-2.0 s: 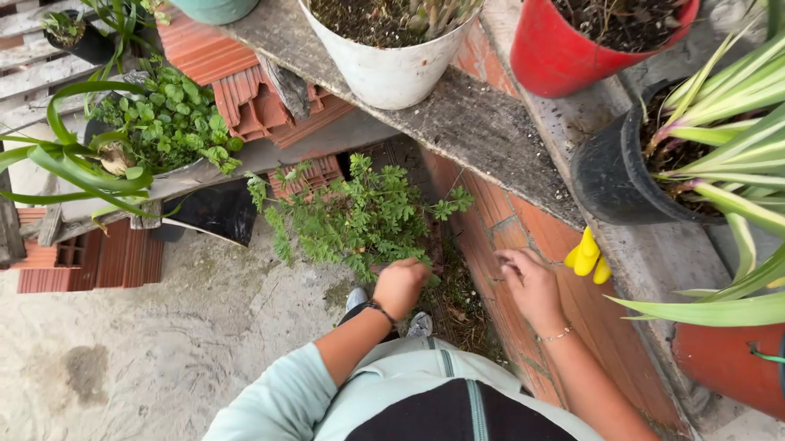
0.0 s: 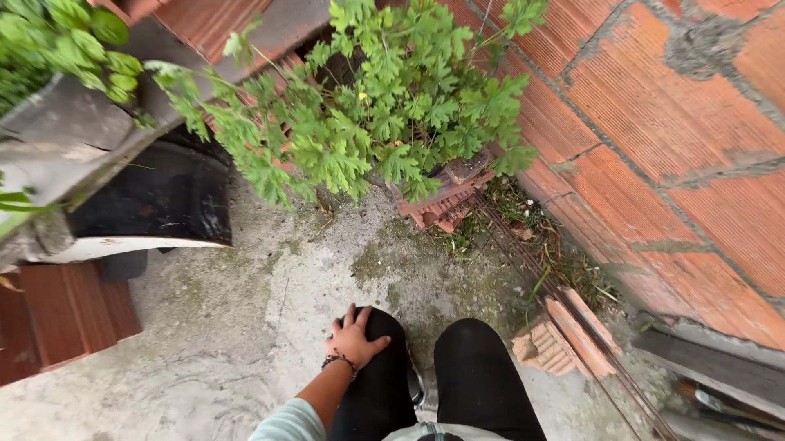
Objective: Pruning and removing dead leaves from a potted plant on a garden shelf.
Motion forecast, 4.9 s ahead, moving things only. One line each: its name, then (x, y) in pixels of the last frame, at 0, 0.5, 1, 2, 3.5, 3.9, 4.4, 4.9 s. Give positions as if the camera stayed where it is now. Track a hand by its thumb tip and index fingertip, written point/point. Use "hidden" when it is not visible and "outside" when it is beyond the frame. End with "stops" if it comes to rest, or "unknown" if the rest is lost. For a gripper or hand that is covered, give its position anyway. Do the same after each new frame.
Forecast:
leafy geranium in black pot: (411, 123) (411, 123) (411, 123) (432, 205) (432, 239) stops
small wad of brown dead leaves: hidden hidden hidden hidden (438, 188) (481, 221) hidden hidden
left hand: (388, 343)/(368, 306) (375, 310)/(349, 288) (374, 298)/(361, 281) (407, 212)/(404, 192) (434, 147)/(451, 123) (426, 140)/(439, 110) (421, 157)/(447, 129) (407, 201)/(419, 169)

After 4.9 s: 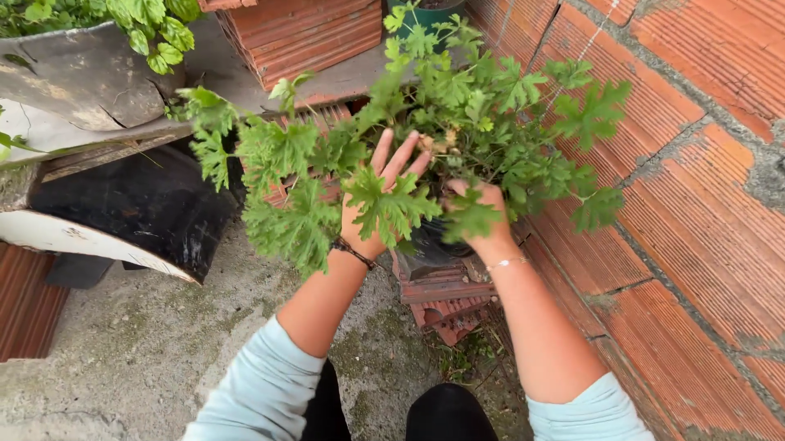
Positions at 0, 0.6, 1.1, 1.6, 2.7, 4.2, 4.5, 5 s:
bunch of dead leaves and stalks: hidden (509, 215) (575, 328) hidden hidden hidden hidden hidden
left hand: (411, 194)/(431, 151) (414, 207)/(417, 165) (418, 218)/(424, 186) (396, 199)/(397, 192) (386, 234)/(383, 222) (430, 197)/(428, 182) (412, 176)/(416, 171) (415, 178)/(427, 163)
right hand: (469, 178)/(456, 176) (515, 195)/(505, 210) (585, 310)/(565, 310) (459, 239)/(451, 216) (433, 144)/(436, 148) (479, 177)/(469, 168) (450, 189)/(452, 174) (476, 175)/(474, 182)

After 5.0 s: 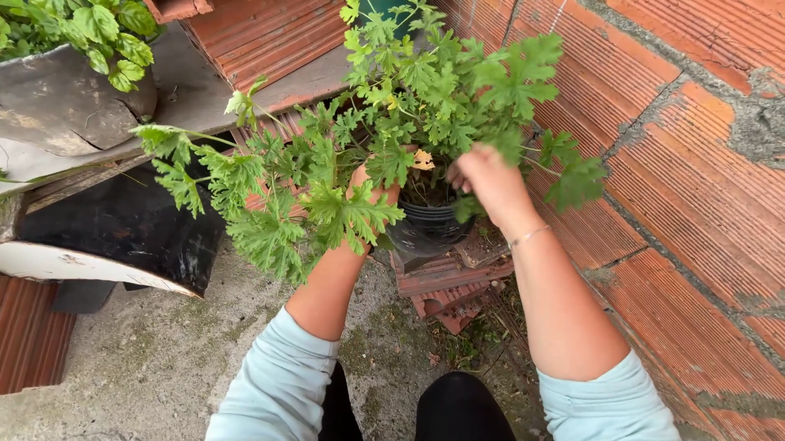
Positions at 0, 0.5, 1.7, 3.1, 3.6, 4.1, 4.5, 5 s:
left hand: (396, 171)/(407, 154) (402, 168)/(414, 147) (378, 161)/(401, 141) (434, 126)/(440, 112) (425, 130)/(434, 115) (424, 132)/(425, 123) (420, 128)/(424, 119) (418, 127)/(422, 121)
right hand: (458, 161)/(458, 169) (428, 187)/(435, 189) (471, 150)/(482, 156) (500, 164)/(499, 153) (468, 153)/(477, 160) (460, 148)/(458, 148) (451, 135)/(453, 126) (506, 127)/(510, 141)

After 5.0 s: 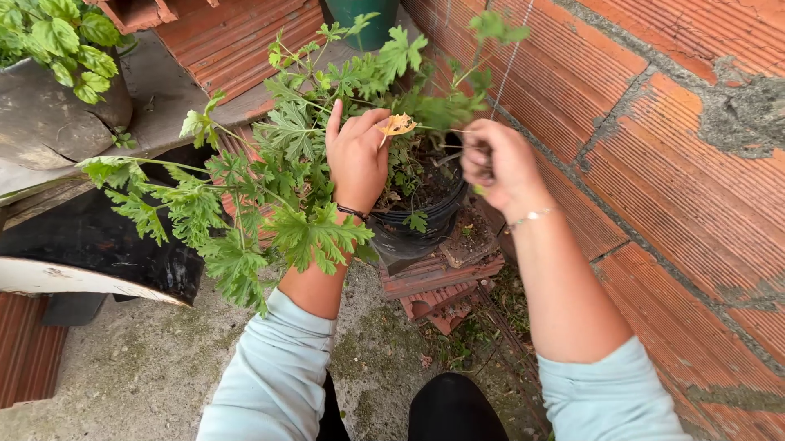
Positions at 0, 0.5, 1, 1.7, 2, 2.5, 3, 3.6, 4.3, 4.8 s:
left hand: (387, 133)/(391, 127) (388, 133)/(394, 124) (406, 144)/(427, 123) (390, 147)/(406, 132) stops
right hand: (474, 129)/(478, 143) (483, 162)/(489, 145) (429, 145)/(428, 132) (450, 124)/(452, 119) (435, 137)/(432, 124) (467, 122)/(469, 124) (450, 112)/(449, 126) (450, 113)/(446, 119) (480, 169)/(474, 162) (445, 174)/(426, 166)

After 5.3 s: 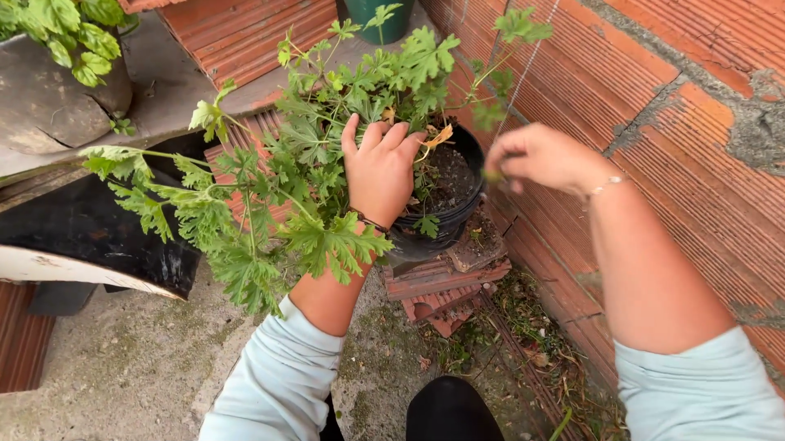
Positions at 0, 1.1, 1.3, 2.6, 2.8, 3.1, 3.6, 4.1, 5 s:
dry yellow-orange leaf: (439, 136) (439, 136) (439, 136) (439, 136) (437, 154) (457, 269) (490, 299) hidden hidden
left hand: (406, 149)/(421, 133) (405, 147)/(421, 131) (400, 145)/(422, 128) (389, 147)/(404, 93) (404, 145)/(412, 94) (449, 223)/(467, 201) (475, 297)/(474, 250) (430, 240)/(432, 201) (467, 184)/(446, 191)
right hand: (496, 172)/(486, 176) (414, 197)/(419, 192) (463, 161)/(469, 158) (452, 145)/(455, 141) (438, 161)/(436, 140) (465, 153)/(466, 147) (496, 254)/(495, 246) (468, 144)/(475, 127) (484, 163)/(489, 165)

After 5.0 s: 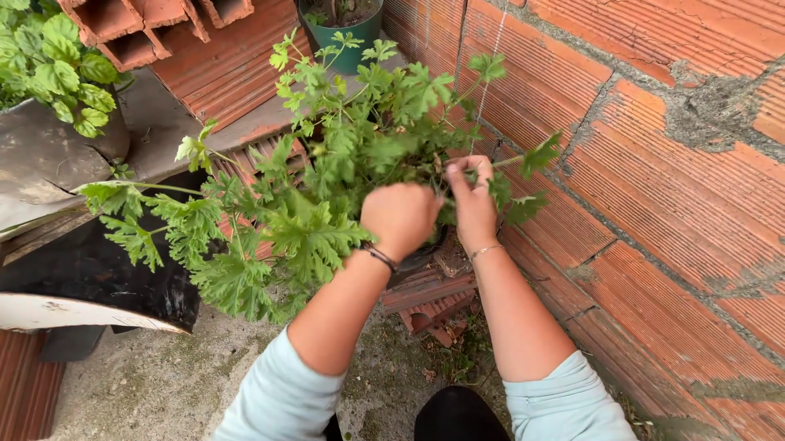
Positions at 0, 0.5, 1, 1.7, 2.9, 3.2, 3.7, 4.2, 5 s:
leafy geranium in black pot: (392, 181) (392, 181) (392, 181) (392, 181) (392, 181) (393, 194) (395, 182) (423, 195) (418, 189)
left hand: (437, 187)/(420, 196) (425, 164)/(425, 165) (399, 116)/(396, 118) (426, 145)/(426, 143) (480, 297)/(491, 274) (376, 270)/(377, 257) (372, 222)/(356, 208) (404, 336)/(402, 309) (371, 197)/(350, 181)
right hand: (454, 168)/(459, 169) (445, 174)/(454, 173) (442, 175)/(454, 174) (444, 175)/(455, 174) (497, 213)/(491, 188) (473, 253)/(479, 237) (444, 201)/(458, 196) (497, 164)/(480, 161) (542, 229)/(533, 229)

